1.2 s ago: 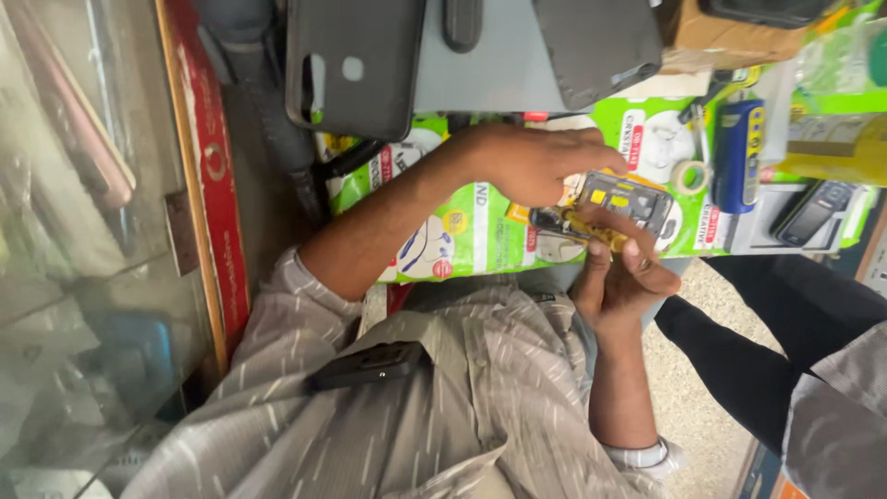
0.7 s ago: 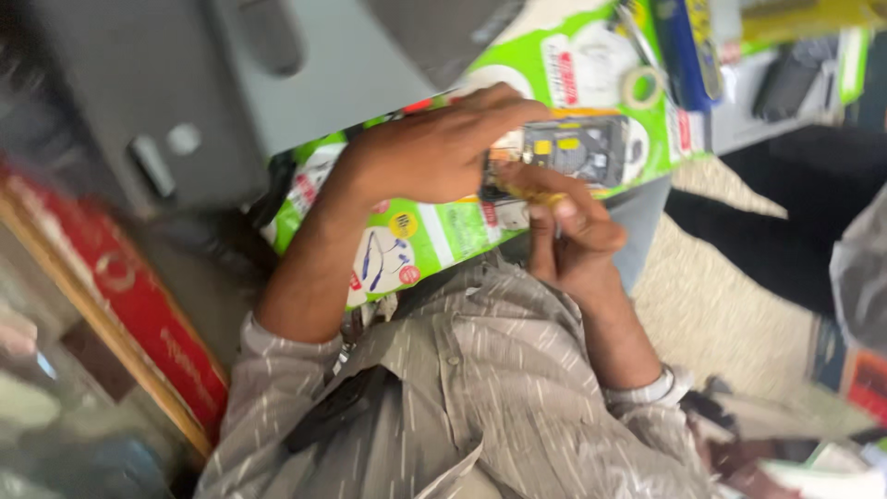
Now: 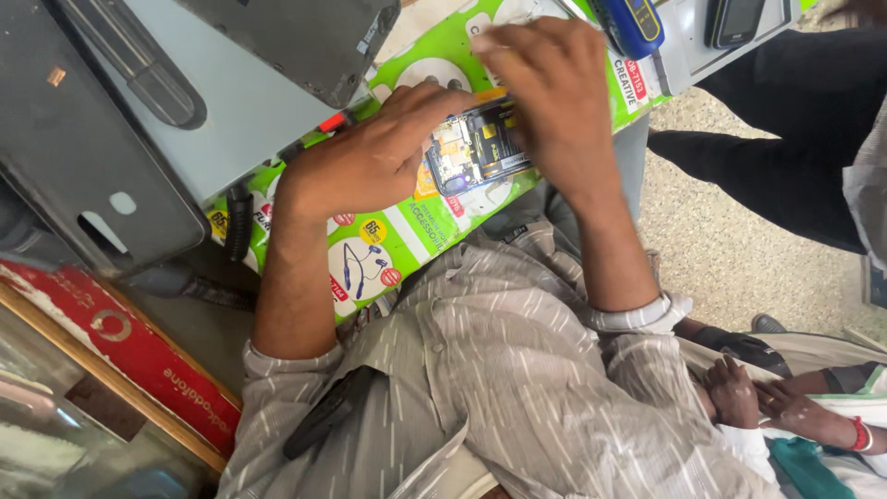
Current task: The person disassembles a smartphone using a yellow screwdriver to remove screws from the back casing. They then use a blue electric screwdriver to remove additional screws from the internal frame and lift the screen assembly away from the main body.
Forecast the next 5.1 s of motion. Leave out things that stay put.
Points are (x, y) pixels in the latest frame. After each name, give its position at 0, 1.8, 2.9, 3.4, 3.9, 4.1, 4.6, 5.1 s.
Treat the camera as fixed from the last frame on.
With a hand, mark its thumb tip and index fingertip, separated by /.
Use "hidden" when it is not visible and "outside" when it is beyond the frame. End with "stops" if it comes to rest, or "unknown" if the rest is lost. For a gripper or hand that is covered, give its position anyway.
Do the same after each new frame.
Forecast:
dark grey phone back cover: (305, 30) (305, 30) (529, 146) (489, 120) (512, 111) (510, 88) (463, 59) (477, 68)
blue electric screwdriver: (631, 19) (631, 19) (631, 19) (613, 47) (611, 94) (631, 74) (502, 145) (485, 156)
left hand: (414, 153)/(472, 101) (451, 153)/(461, 97) (512, 177)/(520, 144) (471, 116)/(463, 96) (490, 100)/(470, 93) (478, 125)/(477, 100) (425, 80)/(428, 104) (447, 98)/(454, 104)

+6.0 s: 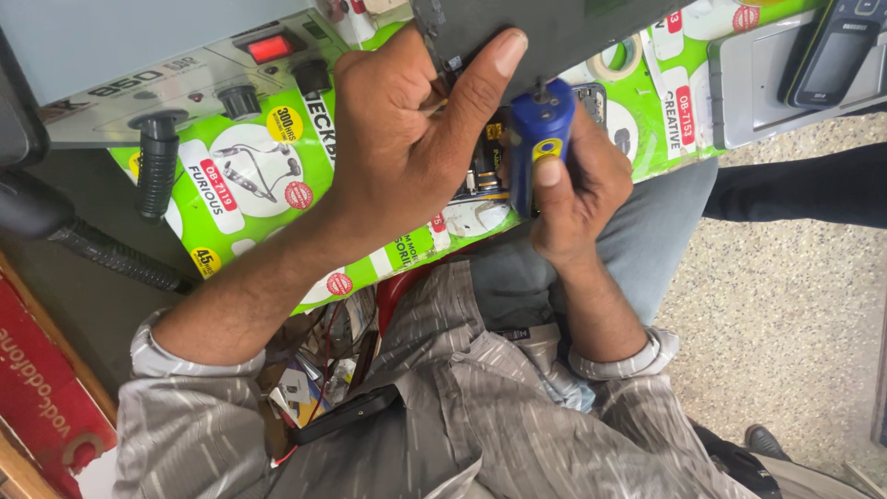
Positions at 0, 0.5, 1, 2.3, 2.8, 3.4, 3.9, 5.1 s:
dark grey phone back cover: (547, 28) (549, 23) (559, 19) (547, 25) (574, 23) (560, 31) (563, 36) (550, 31)
blue electric screwdriver: (538, 146) (529, 148) (544, 147) (568, 138) (580, 138) (575, 140) (590, 138) (582, 132)
left hand: (508, 55)/(503, 64) (513, 55)/(503, 60) (492, 39)/(489, 59) (479, 49)/(480, 65) (499, 60)/(497, 61) (488, 63)/(493, 66) (489, 66)/(492, 72) (476, 63)/(482, 54)
right hand: (547, 162)/(553, 91) (551, 161)/(552, 92) (551, 169)/(556, 96) (576, 165)/(567, 103) (592, 158)/(590, 88) (583, 157)/(572, 100) (594, 159)/(588, 93) (590, 151)/(594, 86)

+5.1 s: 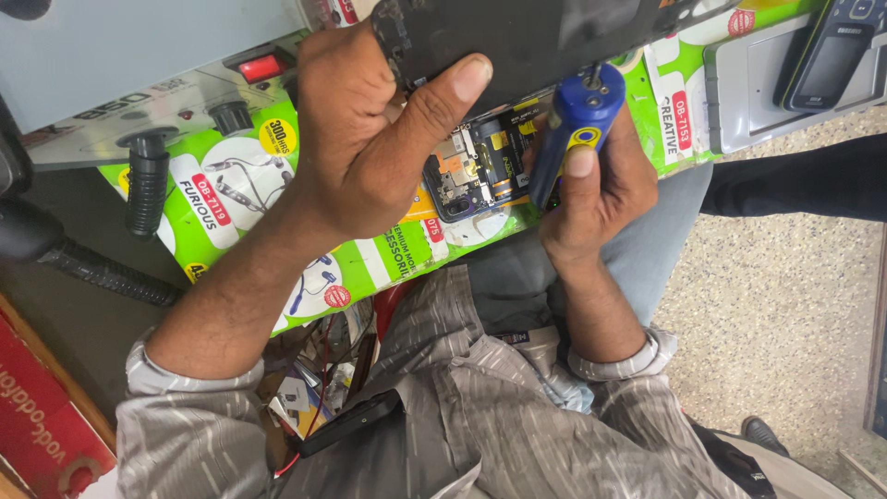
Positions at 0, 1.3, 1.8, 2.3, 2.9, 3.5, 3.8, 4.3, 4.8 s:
dark grey phone back cover: (541, 35) (556, 39) (567, 41) (558, 40) (562, 42) stops
blue electric screwdriver: (575, 133) (565, 139) (574, 139) (589, 136) (605, 138) (604, 137) (609, 135) (615, 140) (622, 141)
left hand: (467, 68)/(473, 58) (479, 77)/(496, 47) (487, 77)/(505, 42) (483, 77)/(492, 55) (481, 79)/(490, 58) (473, 79)/(477, 69) (477, 77)/(487, 62) (482, 79)/(484, 66) (477, 76)/(480, 65)
right hand: (583, 152)/(586, 86) (574, 157)/(593, 80) (586, 159)/(586, 88) (598, 160)/(589, 93) (629, 158)/(606, 100) (623, 160)/(607, 93) (628, 160)/(610, 96) (637, 163)/(610, 104) (646, 162)/(612, 107)

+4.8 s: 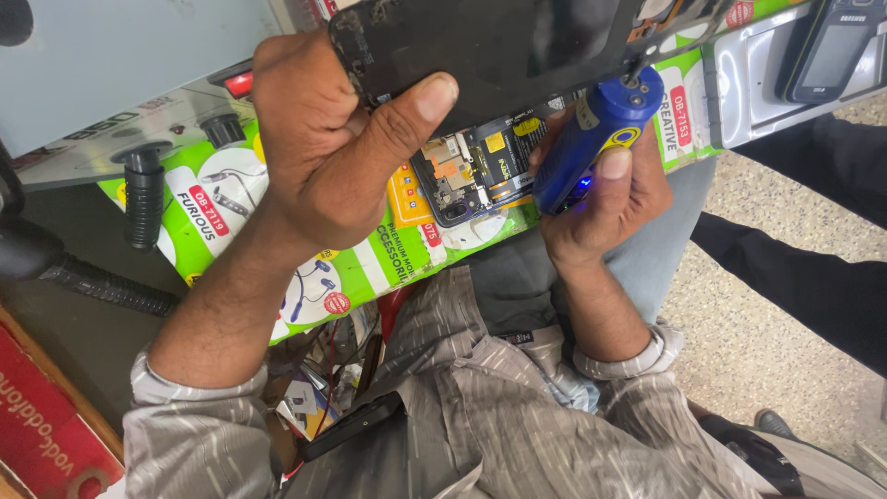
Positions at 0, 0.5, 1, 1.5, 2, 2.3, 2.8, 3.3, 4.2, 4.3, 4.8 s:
dark grey phone back cover: (516, 50) (510, 46) (506, 50) (496, 53) (491, 51) (500, 54) (492, 56) (495, 58) (499, 54) stops
blue electric screwdriver: (599, 137) (594, 130) (592, 134) (621, 135) (588, 140) (589, 141) (582, 139) (576, 138) (535, 152) (539, 148) (556, 144)
left hand: (435, 83)/(439, 72) (430, 92)/(439, 48) (423, 95)/(429, 40) (402, 89)/(403, 76) (411, 84)/(409, 77) (416, 97)/(421, 74) (418, 98)/(417, 68) (417, 99)/(419, 56) (422, 96)/(431, 62) (430, 98)/(437, 62) (436, 100)/(444, 51)
right hand: (621, 156)/(589, 104) (616, 148)/(588, 94) (615, 150)/(592, 90) (666, 152)/(606, 112) (609, 161)/(576, 109) (611, 161)/(579, 106) (598, 158)/(578, 99) (601, 154)/(579, 95) (538, 173)/(561, 98) (539, 171)/(560, 98) (561, 162)/(577, 89)

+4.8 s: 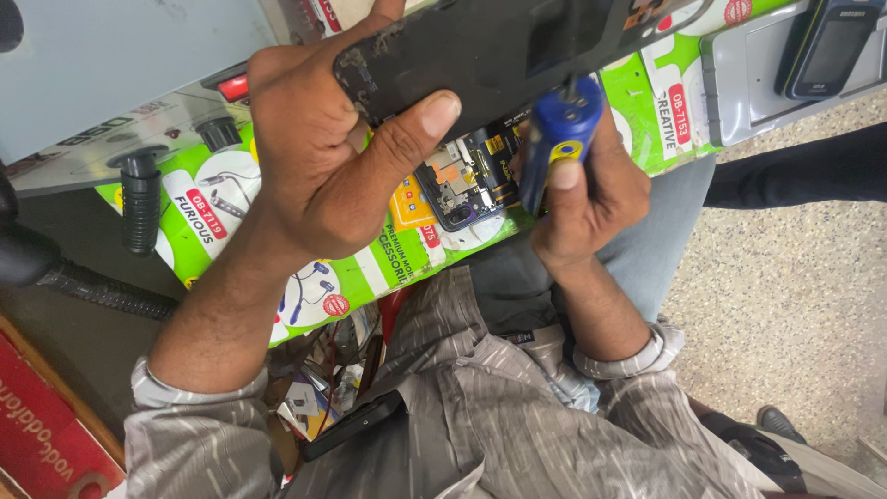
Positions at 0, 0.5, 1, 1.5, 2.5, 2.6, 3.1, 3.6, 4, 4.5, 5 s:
dark grey phone back cover: (513, 49) (523, 48) (518, 50) (523, 64) (498, 62) (492, 77) (503, 77) (380, 102) (382, 91) (374, 92) (389, 96)
blue electric screwdriver: (561, 141) (556, 145) (556, 145) (590, 149) (629, 152) (668, 154) (650, 139) (517, 210) (456, 221) (458, 216) (478, 208)
left hand: (440, 97)/(448, 46) (450, 108)/(449, 65) (440, 112)/(443, 61) (432, 104)/(429, 66) (411, 108)/(415, 65) (408, 112)/(414, 84) (458, 161)/(454, 96) (292, 79)/(488, 89) (238, 115)/(464, 85) (251, 148)/(469, 56) (250, 142)/(466, 46)
right hand: (566, 160)/(583, 85) (559, 168)/(585, 90) (561, 168)/(590, 86) (625, 155)/(583, 114) (680, 178)/(642, 109) (731, 183)/(676, 104) (606, 140)/(630, 104) (538, 235)/(490, 183) (455, 259)/(442, 183) (454, 247)/(447, 171) (468, 241)/(465, 165)

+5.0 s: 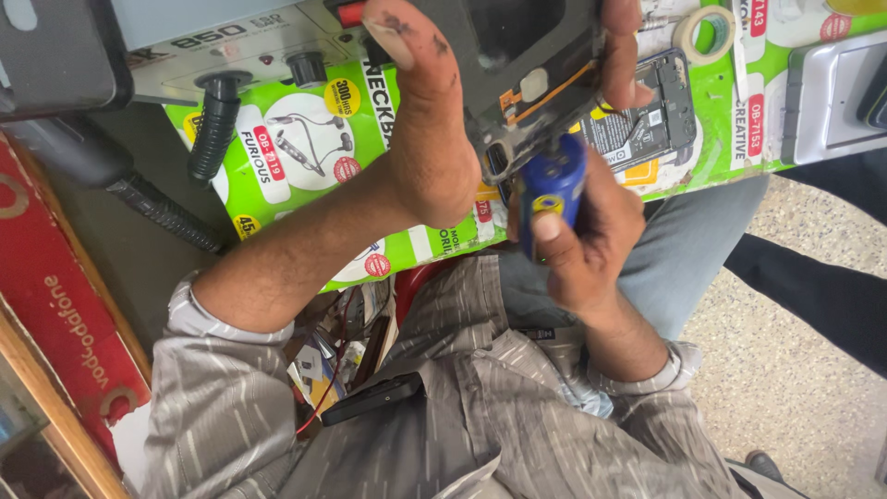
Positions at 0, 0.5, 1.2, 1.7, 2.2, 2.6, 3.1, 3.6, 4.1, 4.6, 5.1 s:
dark grey phone back cover: (524, 49) (510, 45) (497, 50) (512, 55) (514, 55) (500, 54) (509, 57) (500, 61) (510, 56) (605, 137) (717, 114)
blue electric screwdriver: (550, 191) (553, 187) (551, 197) (566, 194) (570, 197) (606, 189) (596, 194) (617, 198) (628, 195) (705, 162) (776, 173)
left hand: (391, 65)/(598, 17) (348, 32)/outside (347, 50)/(565, 48) (393, 49)/(575, 54) (417, 54)/(557, 29) (416, 54)/(542, 30) (416, 44)/(511, 4) (377, 33)/(527, 1) (375, 10)/outside (627, 111)/(629, 141) (628, 216)/(651, 60)
right hand: (538, 222)/(542, 147) (547, 213)/(543, 162) (550, 224)/(567, 150) (554, 218)/(570, 156) (559, 218)/(568, 166) (601, 205)/(595, 149) (582, 224)/(584, 168) (614, 214)/(609, 141) (633, 222)/(624, 150) (632, 176)/(694, 108) (735, 143)/(801, 117)

